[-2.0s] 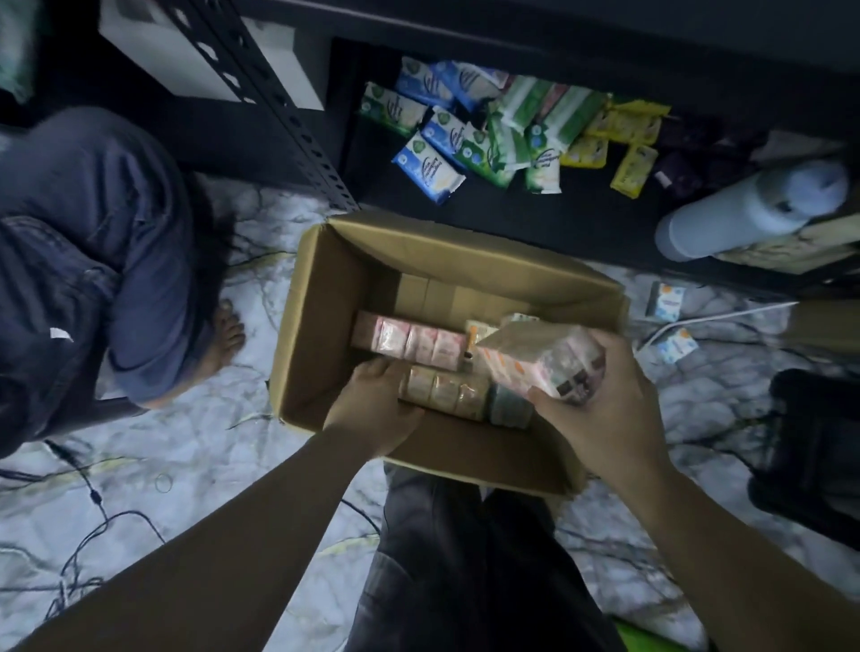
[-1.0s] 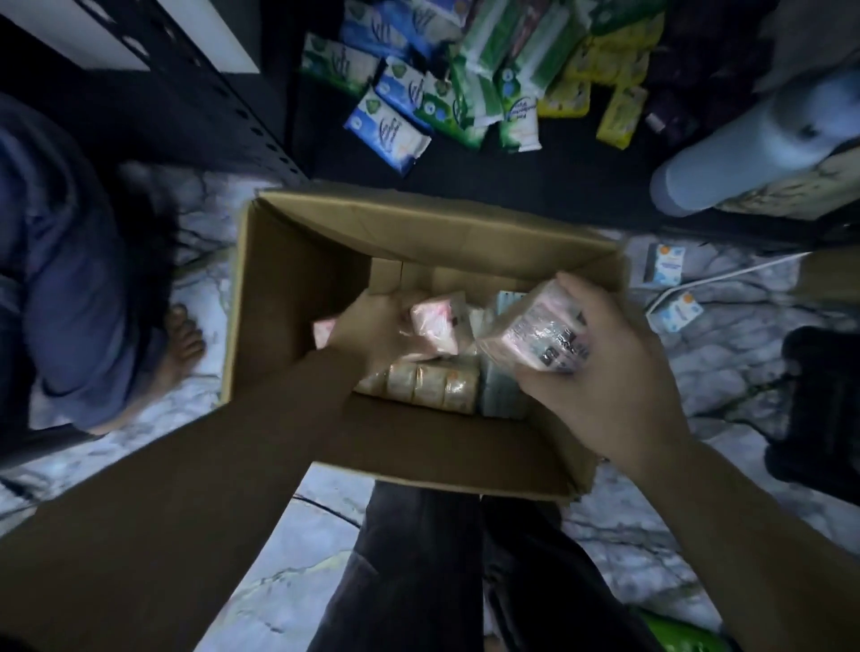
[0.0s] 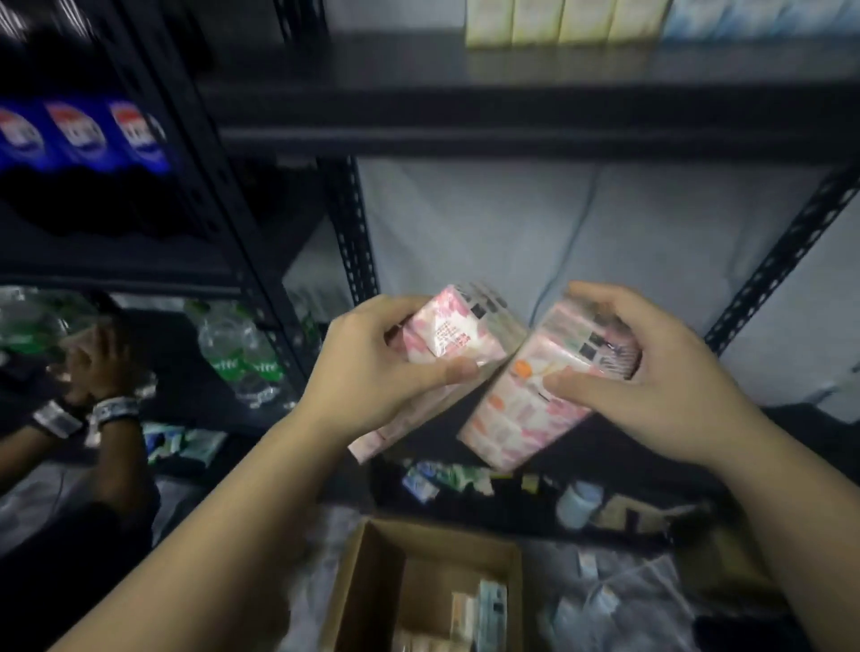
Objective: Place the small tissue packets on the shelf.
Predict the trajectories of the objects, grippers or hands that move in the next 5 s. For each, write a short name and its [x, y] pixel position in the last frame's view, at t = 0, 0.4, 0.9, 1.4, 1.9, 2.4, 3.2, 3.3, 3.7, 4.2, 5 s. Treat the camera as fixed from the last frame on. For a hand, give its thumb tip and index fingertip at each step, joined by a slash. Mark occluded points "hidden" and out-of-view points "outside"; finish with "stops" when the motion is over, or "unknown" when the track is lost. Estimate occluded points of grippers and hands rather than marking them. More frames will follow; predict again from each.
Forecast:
pink tissue multipack: [548, 384] [771, 76] outside outside outside outside outside outside outside outside outside
pink tissue multipack: [437, 352] [477, 40] outside [427, 8] [422, 5] [422, 5] [431, 16] [417, 17] [464, 11] [473, 11] [488, 32]
left hand: [475, 363]/[447, 311] [580, 9]/outside outside outside outside outside outside outside outside outside outside
right hand: [547, 386]/[563, 293] outside outside outside outside outside [735, 10]/outside [744, 14]/outside [778, 5]/outside [741, 14]/outside outside

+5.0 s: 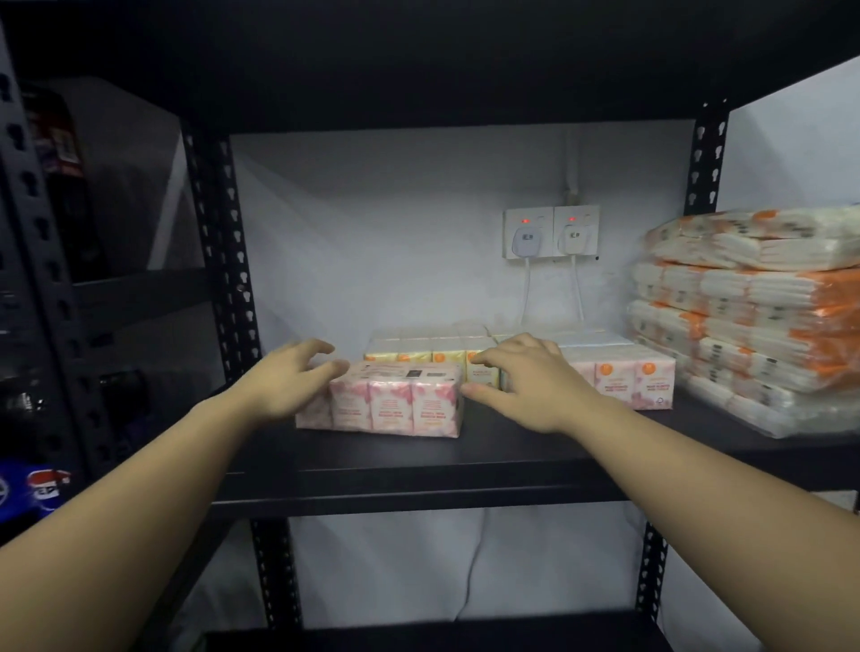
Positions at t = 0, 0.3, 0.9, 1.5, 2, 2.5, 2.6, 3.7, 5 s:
pink tissue multipack: [594, 380] [594, 380] [594, 380] [594, 380] [594, 380] [592, 379] [593, 380] [571, 428] [571, 428]
pink tissue multipack: [380, 399] [378, 400] [387, 393] [399, 385] [409, 406] [431, 388] [436, 386] [439, 397] [439, 397]
left hand: [343, 365]/[335, 353] [335, 411]/[320, 361] [326, 391]/[320, 375] [331, 396]/[321, 373] [385, 404]/[372, 357] [445, 391]/[449, 352] [448, 389]/[452, 350] [470, 563]/[448, 477] outside
right hand: [463, 386]/[470, 361] [433, 406]/[442, 364] [431, 385]/[457, 367] [451, 385]/[472, 353] [472, 392]/[487, 356] [564, 381]/[566, 353] [568, 381]/[566, 353] [502, 558]/[503, 487] outside

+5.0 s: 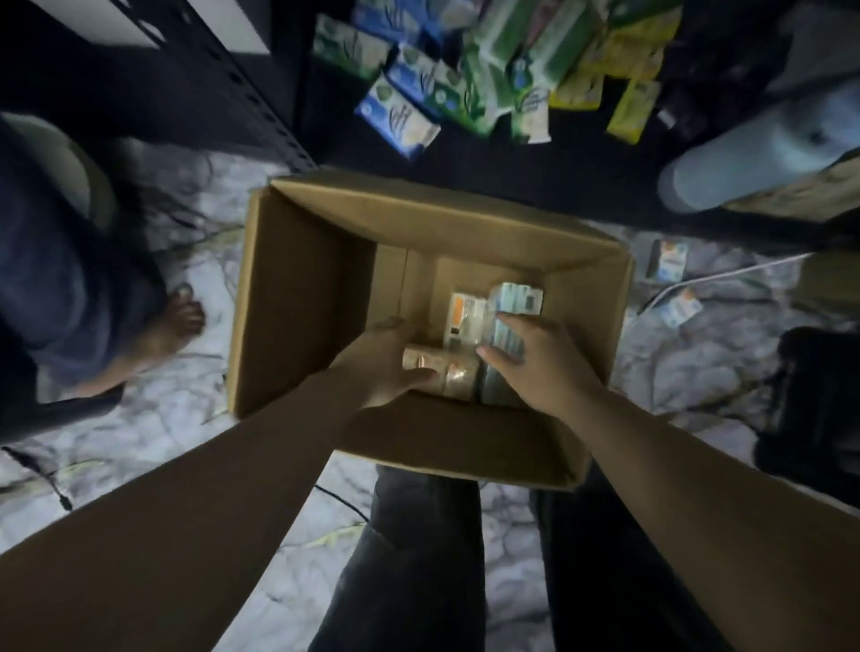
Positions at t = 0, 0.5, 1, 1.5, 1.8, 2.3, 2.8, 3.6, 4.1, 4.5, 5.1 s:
yellow tissue multipack: [419, 370] [420, 365] [386, 335] [372, 338] [349, 334] hidden hidden hidden hidden hidden hidden
blue tissue multipack: [509, 341] [506, 342] [508, 342] [489, 339] [487, 337] hidden hidden hidden hidden hidden hidden
left hand: [434, 374]/[430, 328] [445, 376]/[448, 351] [410, 339]/[383, 284] [387, 342]/[361, 303] [377, 337]/[332, 264] unknown
right hand: [478, 342]/[498, 310] [485, 319]/[510, 297] [487, 325]/[529, 301] [472, 337]/[509, 305] [457, 329]/[528, 261] unknown

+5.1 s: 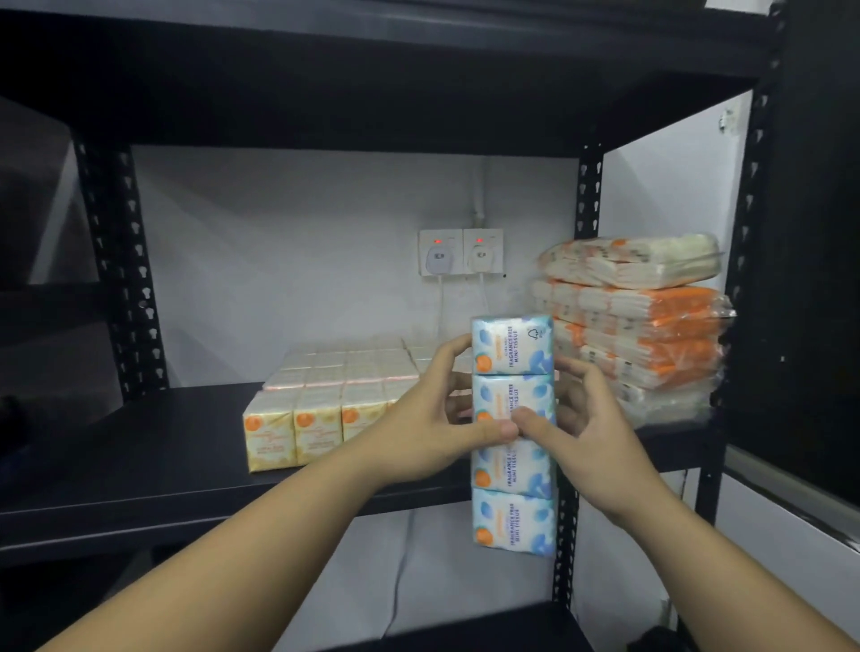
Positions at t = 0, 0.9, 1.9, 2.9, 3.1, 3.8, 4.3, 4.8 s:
blue tissue multipack: [513, 433] [548, 384] [510, 414] [503, 407] stops
left hand: [514, 428]/[489, 342] [529, 398]/[530, 353] [412, 418]/[406, 371] [421, 453]/[401, 386] [409, 536]/[382, 461] outside outside outside
right hand: [521, 419]/[543, 361] [576, 390]/[602, 298] [486, 427]/[488, 371] [469, 445]/[474, 377] [447, 525]/[445, 453] outside outside outside

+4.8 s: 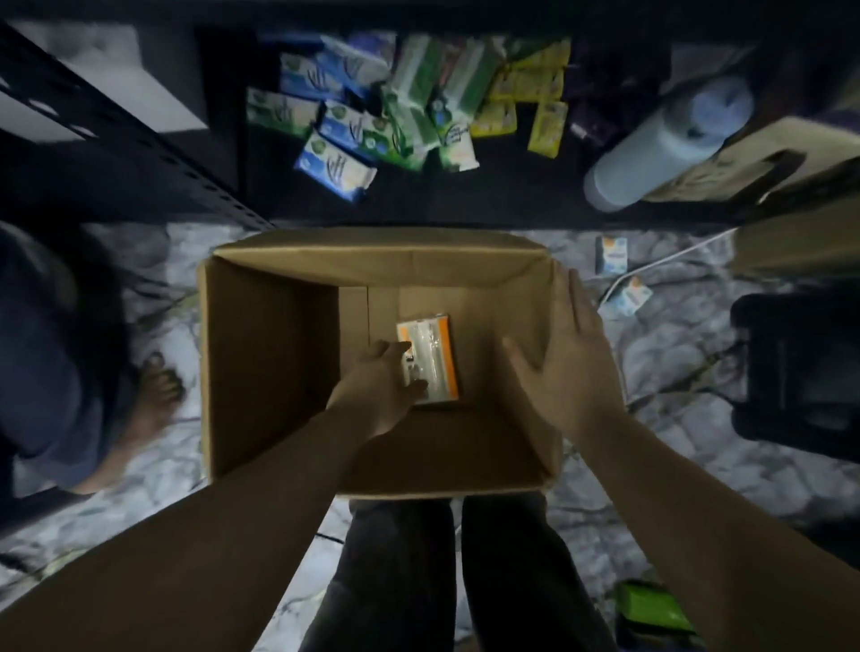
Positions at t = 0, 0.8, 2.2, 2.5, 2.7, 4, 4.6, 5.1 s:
orange and white wipes packet: [429, 359] [448, 359] hidden hidden hidden hidden hidden hidden
left hand: [426, 378]/[409, 338] [433, 353]/[428, 345] unknown

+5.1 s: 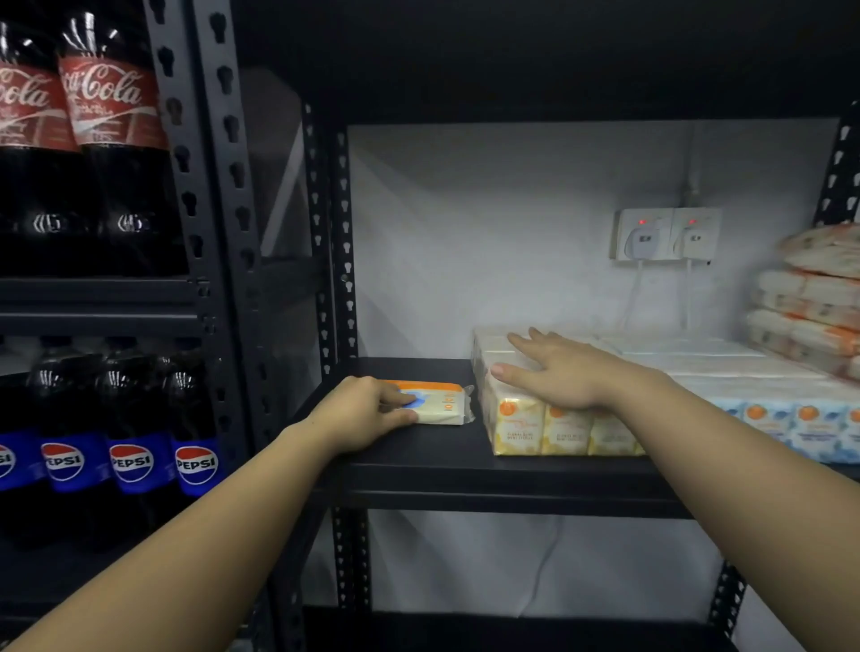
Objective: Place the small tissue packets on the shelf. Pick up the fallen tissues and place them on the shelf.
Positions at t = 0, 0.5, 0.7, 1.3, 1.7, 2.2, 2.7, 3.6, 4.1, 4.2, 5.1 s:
orange and white wipes packet: [419, 402] [421, 376] [420, 370] [418, 364] [406, 367] [406, 367] [406, 367] hidden hidden hidden hidden
left hand: [416, 412]/[417, 395] [418, 386]/[418, 374] [417, 382]/[414, 369] [417, 377]/[409, 353] [454, 409]/[433, 375] [563, 559]/[532, 467] outside outside outside outside outside
right hand: [492, 363]/[508, 330] [496, 368]/[508, 350] [497, 370]/[508, 352] [497, 366]/[507, 349] [501, 362]/[513, 349] [584, 519]/[591, 451] outside outside outside outside outside

